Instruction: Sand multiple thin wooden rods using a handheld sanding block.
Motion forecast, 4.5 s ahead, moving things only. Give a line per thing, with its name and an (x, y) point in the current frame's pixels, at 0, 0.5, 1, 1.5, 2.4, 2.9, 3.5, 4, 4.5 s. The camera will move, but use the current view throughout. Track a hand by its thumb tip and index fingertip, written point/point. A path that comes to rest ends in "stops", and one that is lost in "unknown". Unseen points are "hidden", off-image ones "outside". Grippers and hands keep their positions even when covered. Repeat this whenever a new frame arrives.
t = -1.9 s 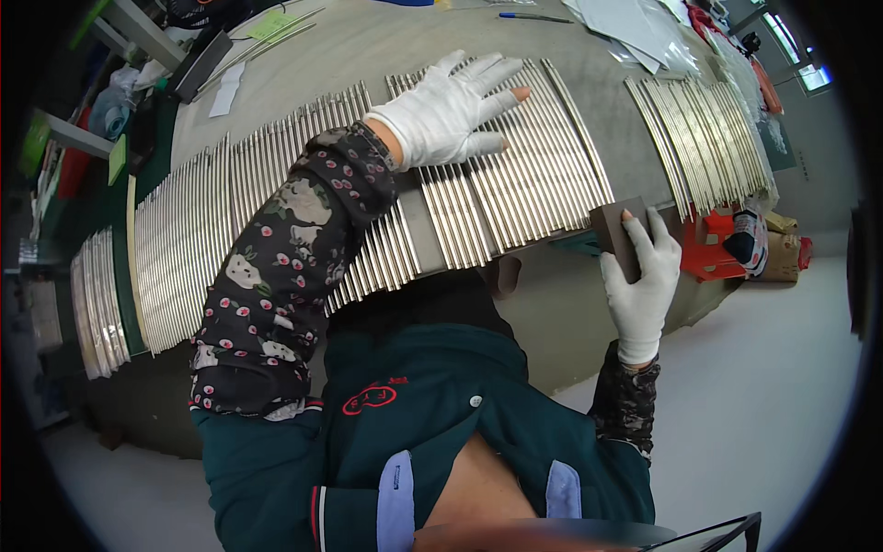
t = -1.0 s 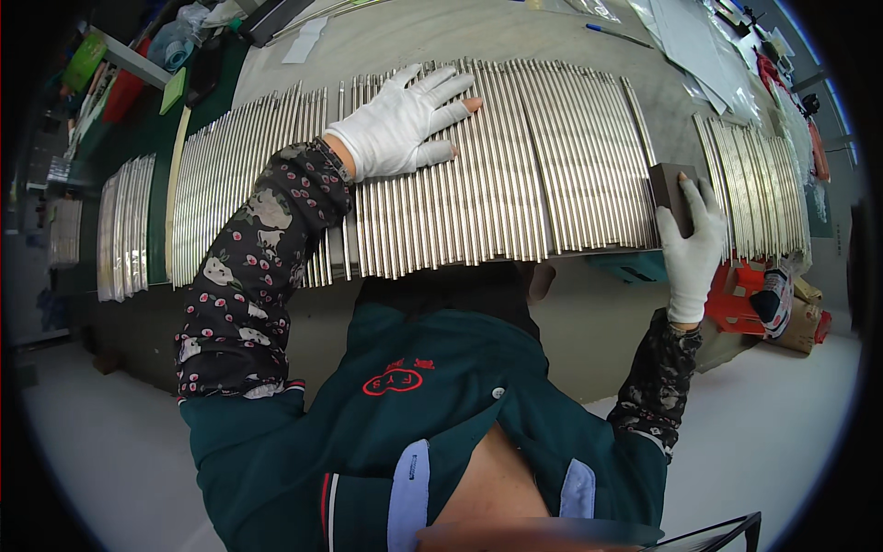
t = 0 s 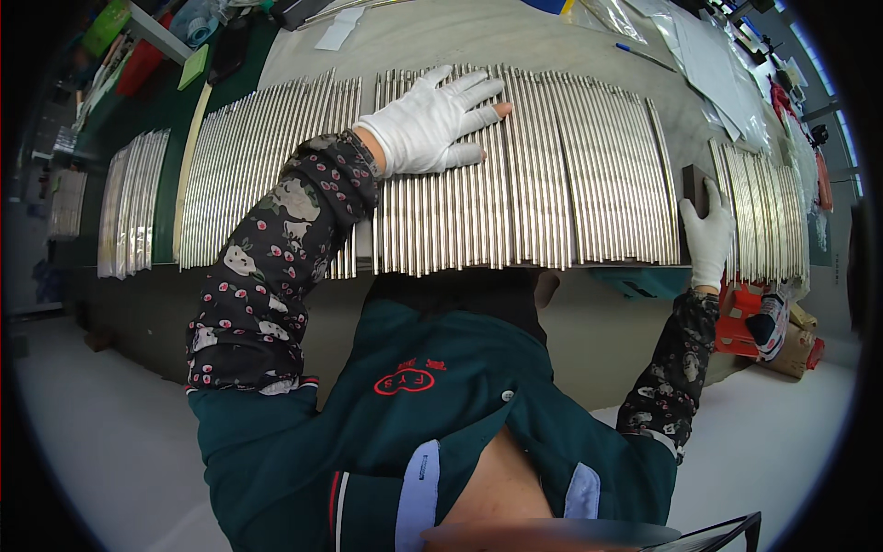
dark brown sanding block: (695, 192) (568, 270) (530, 265) (534, 278) (553, 242) (551, 242) (552, 240) (554, 242) (550, 236)
row of thin shiny rods: (513, 168) (519, 170) (525, 173) stops
left hand: (476, 153)/(502, 101) (501, 145)/(519, 88) unknown
right hand: (689, 200)/(708, 180) (544, 307)/(579, 244) (506, 297)/(533, 237) (515, 309)/(536, 250) (511, 273)/(562, 209) (503, 274)/(556, 214) (498, 269)/(561, 216) (497, 277)/(563, 220) (502, 271)/(559, 215)

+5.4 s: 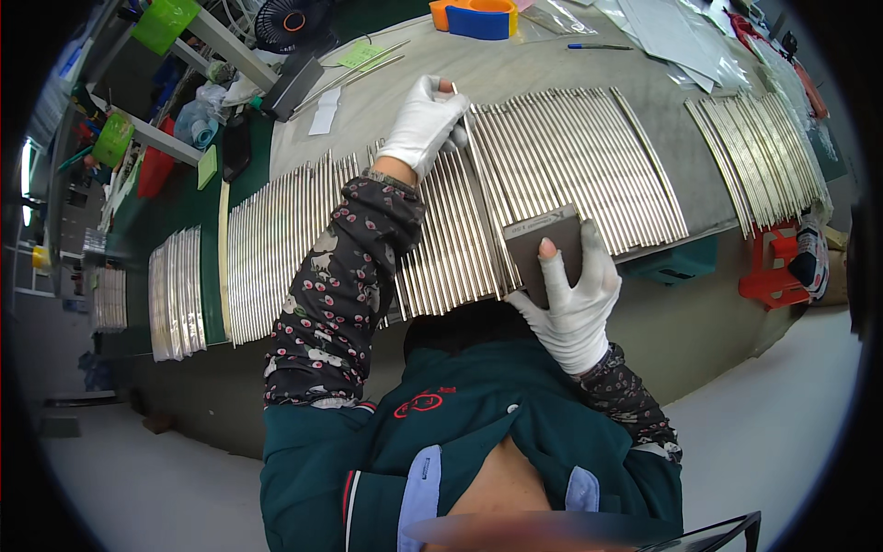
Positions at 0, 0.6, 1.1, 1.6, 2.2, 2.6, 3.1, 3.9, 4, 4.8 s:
dark brown sanding block: (545, 254) (706, 254) (724, 229) (693, 189) (711, 186) (674, 183) (674, 166) (718, 176) (717, 187) (694, 220)
thin shiny rod: (477, 186) (623, 145) (667, 146) (662, 144) (664, 146) (663, 147) (660, 141) (668, 148) stops
left hand: (468, 95)/(459, 96) (576, 81)/(572, 94) (626, 97)/(620, 107) (622, 102)/(617, 109) stops
right hand: (513, 296)/(543, 240) (668, 273)/(729, 237) (706, 250)/(734, 215) (680, 222)/(686, 178) (701, 209)/(709, 173) (665, 219)/(662, 177) (665, 199)/(665, 158) (703, 201)/(710, 164) (706, 215)/(716, 176) (680, 256)/(686, 215)

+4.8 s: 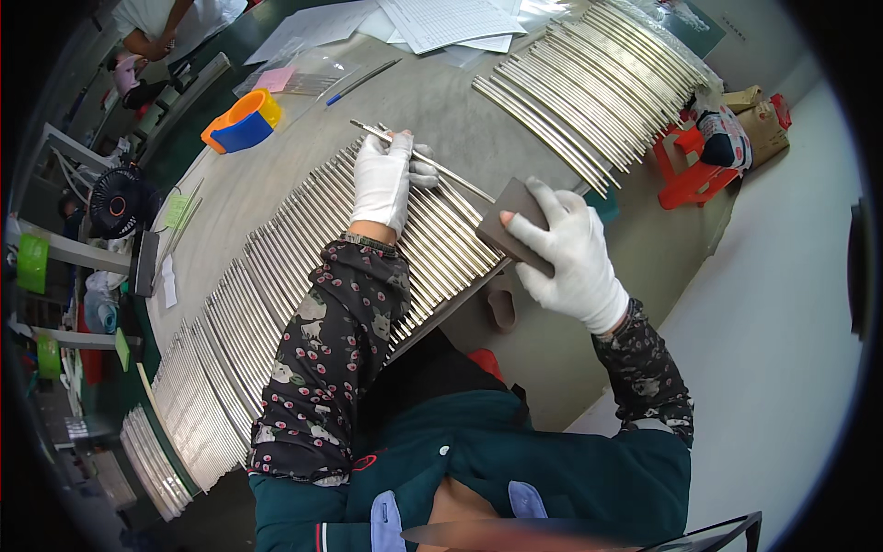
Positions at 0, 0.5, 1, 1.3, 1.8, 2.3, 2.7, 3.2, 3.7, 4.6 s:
dark brown sanding block: (519, 226) (550, 209) (582, 200) (515, 193) (536, 168) (538, 189) (537, 200) (517, 140) (550, 118) (550, 118)
thin shiny rod: (446, 171) (445, 172) (449, 173) (447, 174) (454, 170) (459, 184) (459, 184) (459, 184) (474, 153) hidden
row of thin shiny rods: (393, 251) (393, 251) (393, 251) (393, 251) (393, 251) (398, 254) (400, 254) (376, 261) (371, 253) (400, 230)
left hand: (406, 128)/(407, 138) (404, 130)/(404, 137) (412, 130)/(413, 138) (415, 131)/(415, 139) (439, 133)/(426, 141) (433, 202)/(437, 157) (404, 226)/(409, 174) (369, 263)/(371, 210) (357, 298)/(343, 233) (364, 275)/(352, 219)
right hand: (527, 263)/(511, 220) (557, 243)/(544, 199) (586, 227)/(579, 180) (524, 224)/(510, 180) (537, 194)/(532, 149) (538, 230)/(531, 175) (537, 247)/(530, 188) (508, 167)/(514, 121) (478, 217)/(456, 152) (461, 290)/(435, 212)

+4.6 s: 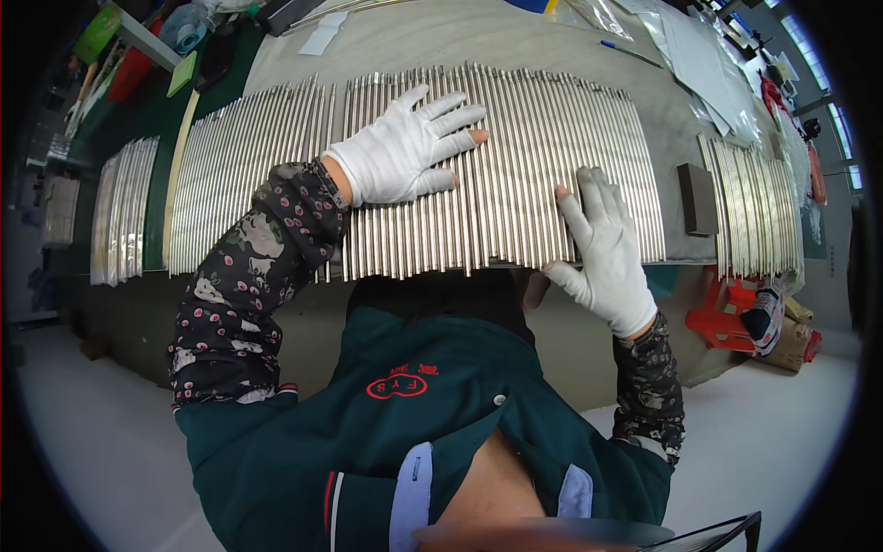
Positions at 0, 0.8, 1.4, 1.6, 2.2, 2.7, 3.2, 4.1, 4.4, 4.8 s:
dark brown sanding block: (697, 199) (697, 199) (697, 199) (697, 199) (697, 199) (697, 199) (705, 222) (702, 229) (680, 231) (701, 233)
thin shiny rod: hidden (495, 163) (495, 163) (495, 163) (498, 152) (626, 121) (615, 129) stops
right hand: (537, 269)/(566, 188) (504, 310)/(510, 258) (506, 257)/(508, 242) (505, 249)/(510, 245) (535, 248)/(547, 249) (686, 255)/(711, 239) (680, 231)/(711, 208) (665, 247)/(692, 218) (655, 255)/(682, 220) (679, 249)/(704, 221)

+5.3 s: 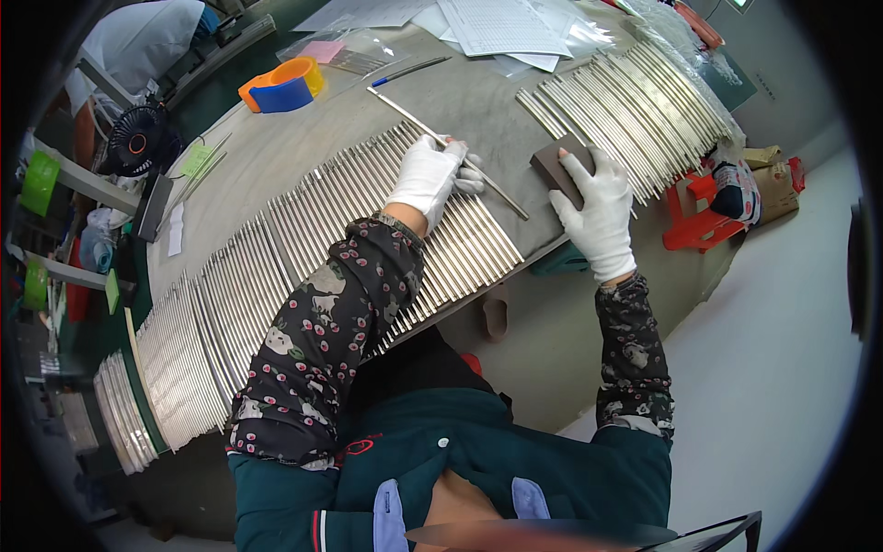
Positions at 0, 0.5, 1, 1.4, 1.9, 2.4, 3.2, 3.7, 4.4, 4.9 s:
thin shiny rod: (453, 148) (471, 181) (475, 183) hidden hidden hidden hidden hidden hidden hidden
row of thin shiny rods: (400, 237) (400, 237) (381, 249) (389, 249) (391, 248) (390, 244) (390, 241) (386, 243) stops
left hand: (463, 139)/(456, 144) (426, 176)/(418, 171) (223, 350)/(217, 334) (244, 362)/(229, 339) (249, 362)/(232, 337) (253, 362)/(236, 338) (256, 363)/(237, 339) stops
right hand: (555, 199)/(566, 157) (518, 230)/(510, 206) (520, 235)/(511, 218) (519, 240)/(515, 229) (508, 252)/(513, 232) (489, 260)/(491, 233) (470, 263)/(458, 225) (434, 279)/(416, 235) (416, 288)/(389, 242) (404, 295)/(373, 252)

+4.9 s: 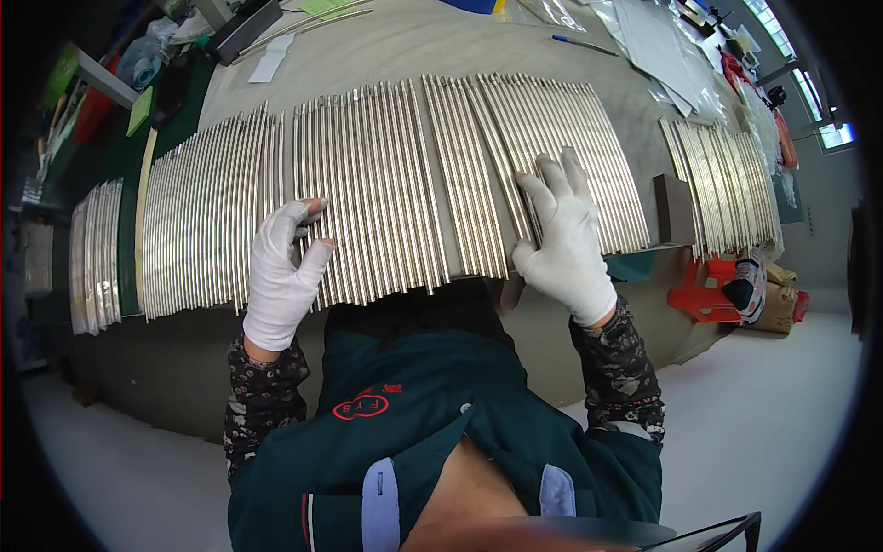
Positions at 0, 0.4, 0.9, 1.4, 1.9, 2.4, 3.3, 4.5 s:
row of thin shiny rods: (464, 179) (458, 178) (450, 177) (452, 177) (440, 177) (433, 179) (422, 180) (412, 175)
left hand: (324, 244)/(311, 205) (325, 244)/(313, 205) (407, 313)/(411, 274) (438, 329)/(448, 292) (427, 337)/(434, 299) (401, 332)/(400, 295) (383, 327)/(372, 293) (350, 317)/(323, 286)
right hand: (529, 232)/(524, 180) (526, 237)/(513, 175) (506, 260)/(490, 246) (483, 266)/(456, 249) (461, 266)/(436, 250) (442, 268)/(420, 248) (380, 267)/(374, 252) (342, 251)/(322, 236)

